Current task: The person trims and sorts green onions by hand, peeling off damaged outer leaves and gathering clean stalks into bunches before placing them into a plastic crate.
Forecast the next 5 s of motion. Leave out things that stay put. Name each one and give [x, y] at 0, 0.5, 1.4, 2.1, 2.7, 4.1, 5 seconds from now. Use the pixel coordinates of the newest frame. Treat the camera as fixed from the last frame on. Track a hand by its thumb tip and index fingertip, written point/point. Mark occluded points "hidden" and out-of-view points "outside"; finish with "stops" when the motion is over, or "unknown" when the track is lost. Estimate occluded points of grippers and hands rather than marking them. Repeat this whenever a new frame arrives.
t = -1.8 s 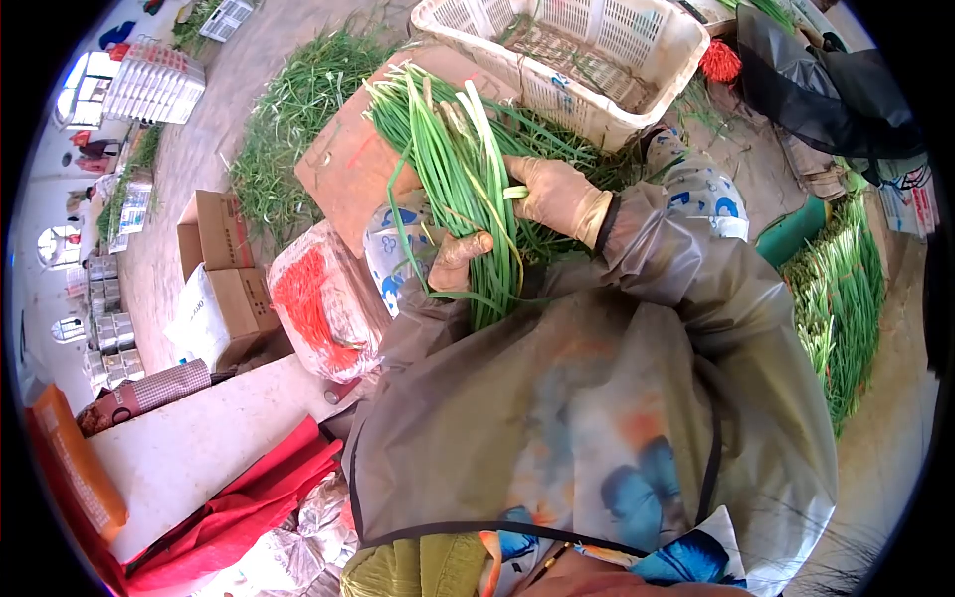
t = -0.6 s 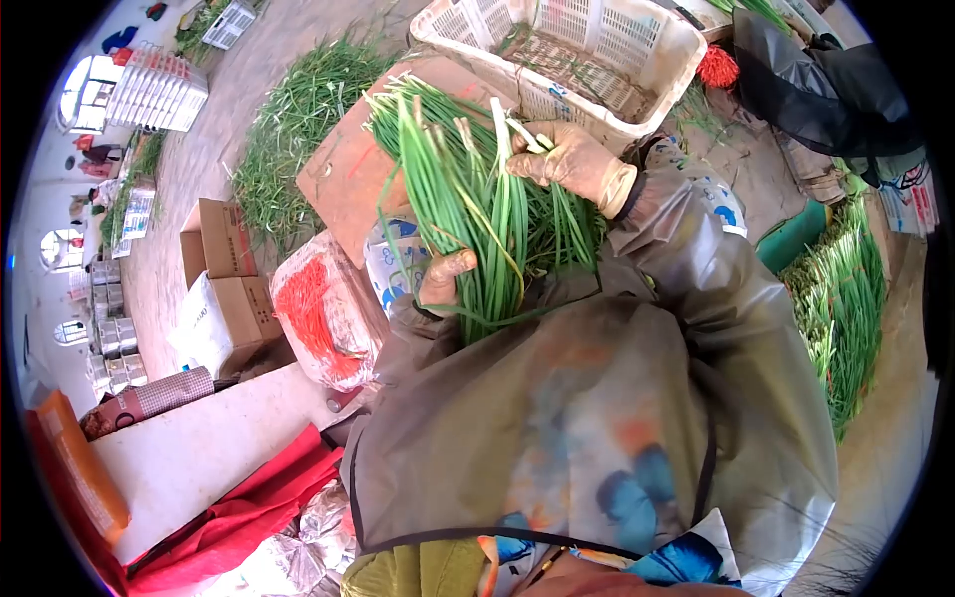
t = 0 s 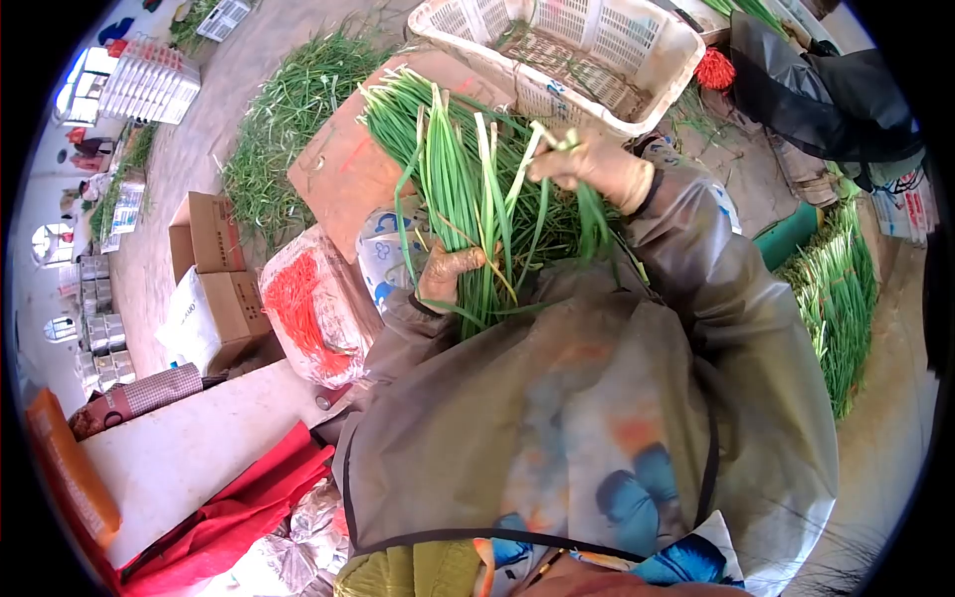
bunch of green onions: [470, 221] [456, 222] [423, 220] [419, 220] [440, 223] [417, 225] [447, 220]
bunch of green onions: [585, 197] [607, 187] [544, 201] [657, 140] [554, 200] [575, 176] [554, 192]
left hand: [481, 257]/[485, 228] [475, 256]/[477, 233] [451, 258]/[455, 225] [431, 260]/[448, 225] [442, 260]/[461, 224] [433, 270]/[442, 244] [445, 249]/[474, 212]
right hand: [531, 170]/[534, 163] [555, 128]/[554, 125] [522, 190]/[507, 171] [649, 42]/[636, 58] [500, 170]/[504, 174] [543, 125]/[534, 122] [506, 164]/[503, 160]

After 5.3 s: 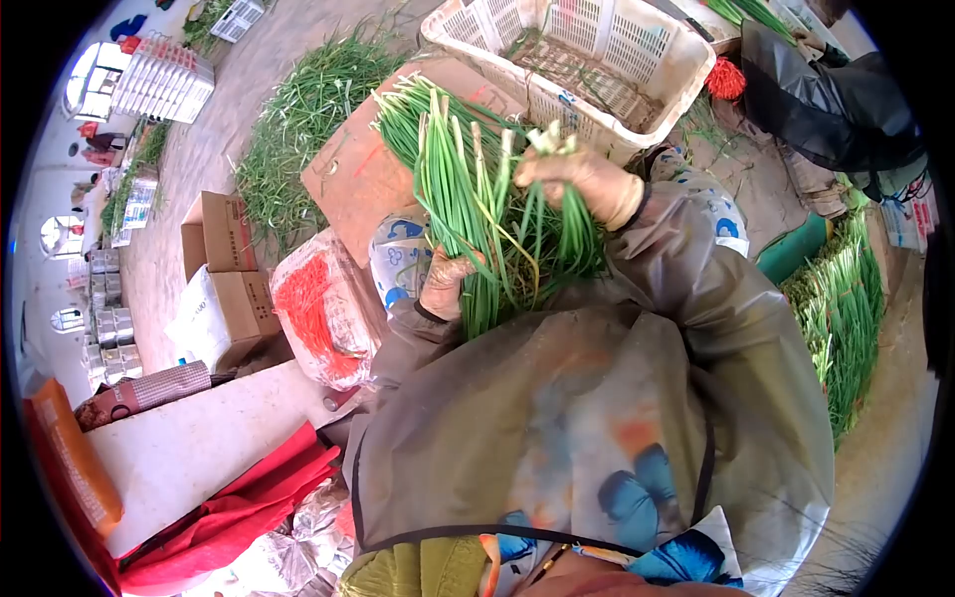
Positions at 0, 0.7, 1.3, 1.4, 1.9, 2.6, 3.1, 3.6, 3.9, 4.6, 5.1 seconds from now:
bunch of green onions: [467, 221] [444, 236] [442, 200] [475, 197] [484, 200] [477, 212] [481, 215] [446, 225] [443, 228] [453, 223] [454, 222]
bunch of green onions: [571, 206] [578, 190] [558, 204] [546, 217] [542, 224] [559, 214] [551, 205] [597, 192] [597, 193] [588, 187] [549, 223]
left hand: [463, 261]/[467, 234] [448, 279]/[472, 239] [469, 226]/[464, 188] [506, 222]/[492, 185] [510, 228]/[495, 189] [490, 255]/[511, 204] [492, 260]/[513, 217] [470, 260]/[470, 223] [463, 261]/[466, 224] [459, 259]/[486, 208] [467, 258]/[472, 232]
right hand: [526, 174]/[527, 174] [533, 128]/[533, 118] [512, 177]/[512, 164] [500, 195]/[496, 167] [501, 205]/[506, 173] [506, 170]/[502, 167] [494, 162]/[494, 156] [591, 118]/[588, 121] [549, 129]/[548, 125] [542, 123]/[537, 114] [508, 197]/[514, 193]

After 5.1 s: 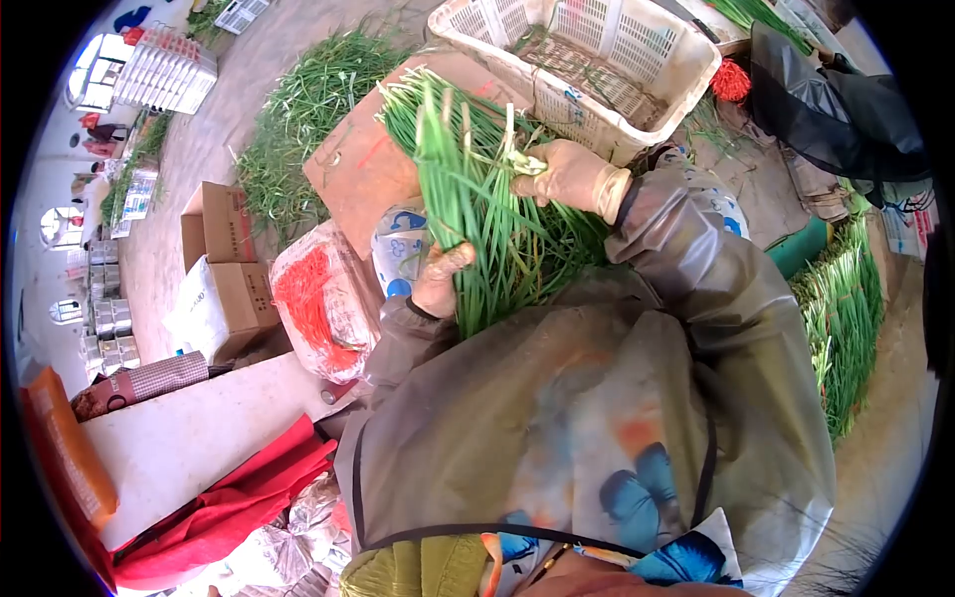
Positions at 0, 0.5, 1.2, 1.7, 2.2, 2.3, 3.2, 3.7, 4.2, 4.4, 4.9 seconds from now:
bunch of green onions: [460, 213] [476, 225] [467, 214] [469, 201] [468, 193] [458, 193] [438, 207] [474, 191] [461, 205] [488, 210] [407, 234]
bunch of green onions: [555, 216] [593, 211] [550, 221] [543, 222] [553, 227] [553, 227] [592, 198] [541, 227] [608, 171] [570, 193] [584, 182]
left hand: [472, 250]/[477, 224] [487, 278]/[492, 240] [478, 251]/[477, 223] [483, 224]/[473, 195] [493, 231]/[479, 198] [486, 235]/[475, 202] [452, 233]/[456, 200] [491, 221]/[486, 196] [467, 236]/[483, 192] [489, 242]/[509, 204] [425, 249]/[430, 204]
right hand: [515, 189]/[520, 185] [568, 170]/[556, 176] [494, 194]/[494, 187] [488, 199]/[494, 192] [522, 218]/[516, 191] [523, 213]/[517, 187] [553, 146]/[547, 135] [491, 206]/[496, 188] [590, 112]/[582, 108] [517, 145]/[514, 137] [559, 123]/[555, 116]

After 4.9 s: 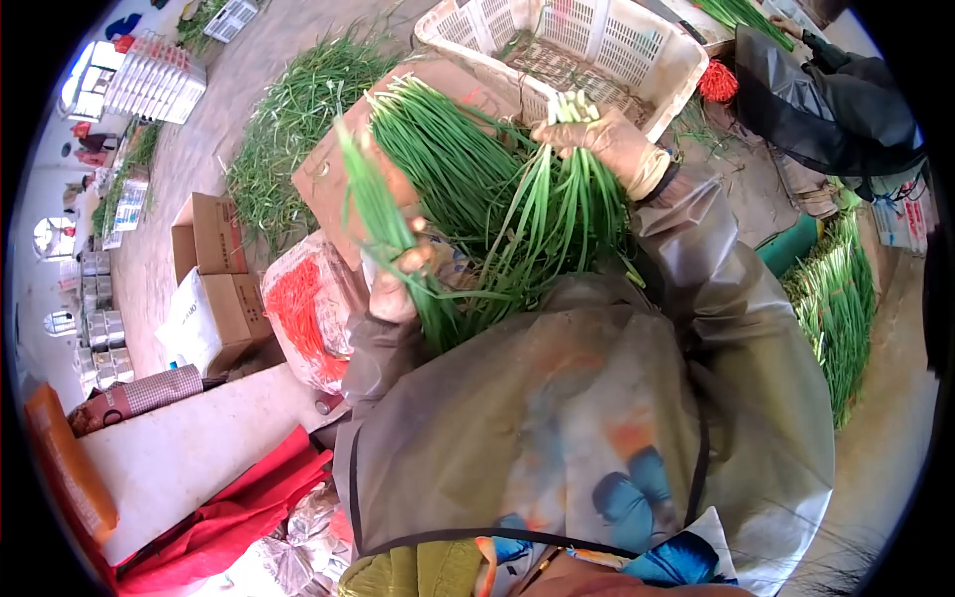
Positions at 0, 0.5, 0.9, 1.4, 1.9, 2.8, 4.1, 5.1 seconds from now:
bunch of green onions: [395, 246] [465, 187] [469, 189] [443, 196] [455, 203] [477, 210] [451, 207] [455, 211]
bunch of green onions: [571, 191] [551, 208] [553, 211] [556, 217] [639, 152] [579, 192] [566, 200] [543, 220]
left hand: [414, 261]/[418, 215] [501, 206]/[482, 177] [507, 218]/[491, 184] [473, 219]/[462, 200] [473, 217]/[464, 172] [489, 229]/[491, 200] [467, 219]/[462, 191] [484, 222]/[473, 203]
right hand: [546, 132]/[542, 125] [504, 163]/[502, 155] [503, 176]/[503, 164] [530, 183]/[535, 158] [654, 70]/[636, 62] [531, 143]/[531, 134] [537, 148]/[529, 137] [506, 186]/[505, 176]

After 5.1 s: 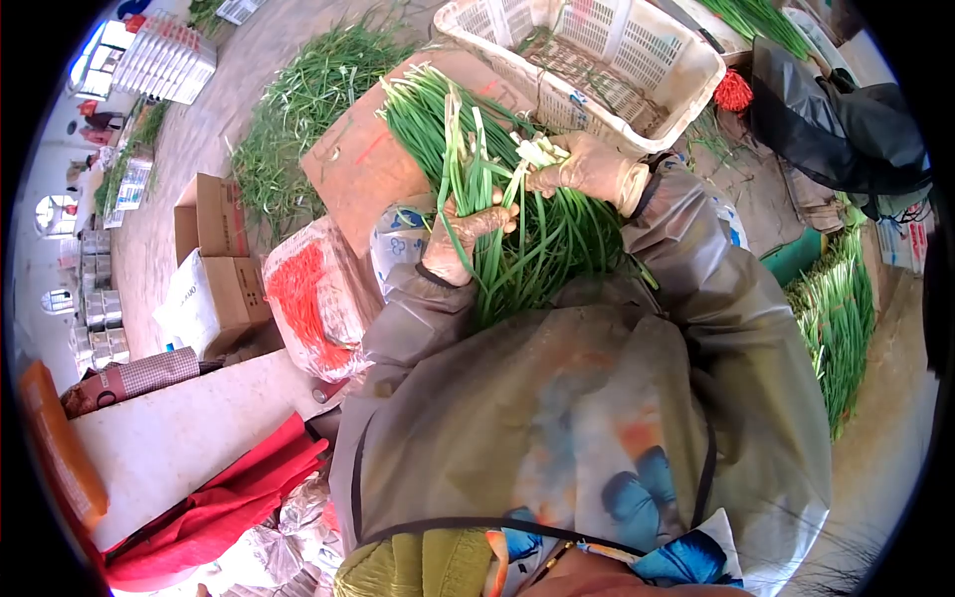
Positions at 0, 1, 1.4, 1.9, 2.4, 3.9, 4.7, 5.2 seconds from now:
bunch of green onions: [475, 201] [461, 205] [398, 263] [472, 191] [460, 206] [453, 226] stops
bunch of green onions: [564, 216] [555, 204] [654, 148] [566, 222] [553, 248] [575, 226] [544, 243] [540, 253]
left hand: [504, 215]/[493, 195] [492, 218]/[482, 199] [389, 233]/[380, 228] [496, 190]/[496, 169] [490, 200]/[491, 201] [458, 196]/[463, 200] [479, 206]/[473, 198] [473, 204]/[470, 197]
right hand: [529, 180]/[528, 170] [524, 152]/[520, 142] [673, 73]/[682, 69] [523, 189]/[520, 159] [520, 232]/[495, 207] [536, 198]/[530, 193] [501, 228]/[498, 209] [498, 244]/[495, 222]

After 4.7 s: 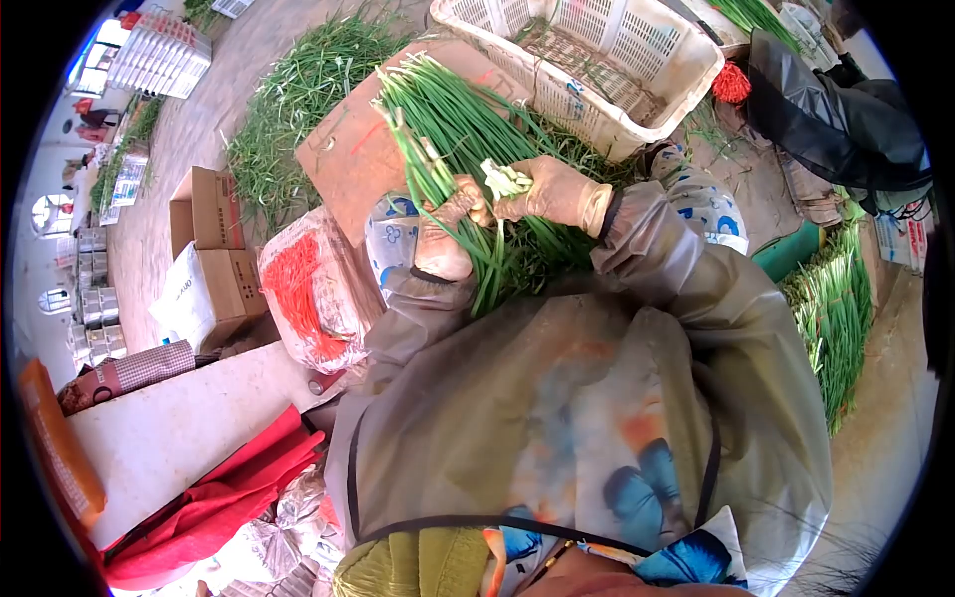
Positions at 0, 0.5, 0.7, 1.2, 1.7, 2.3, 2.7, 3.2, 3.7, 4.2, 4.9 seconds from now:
bunch of green onions: [448, 206] [443, 209] [443, 207] [461, 186] [446, 192] [484, 190] [491, 189] [456, 196] [464, 186] [466, 184] [442, 207]
bunch of green onions: [540, 228] [536, 239] [542, 234] [561, 215] [541, 238] [642, 158] [560, 192] [589, 172] [547, 206] [558, 207] [582, 183]
left hand: [473, 191]/[468, 183] [468, 189]/[464, 182] [464, 193]/[456, 183] [498, 193]/[485, 166] [471, 180]/[454, 163] [496, 185]/[495, 154] [512, 195]/[511, 177] [483, 190]/[480, 181] [496, 191]/[489, 181] [505, 191]/[493, 172] [455, 183]/[451, 168]
right hand: [496, 214]/[493, 195] [493, 229]/[490, 208] [504, 216]/[508, 189] [521, 195]/[521, 180] [508, 232]/[513, 213] [639, 97]/[621, 83] [513, 158]/[512, 148] [572, 114]/[559, 106] [504, 174]/[502, 159] [517, 173]/[519, 158] [553, 134]/[558, 116]

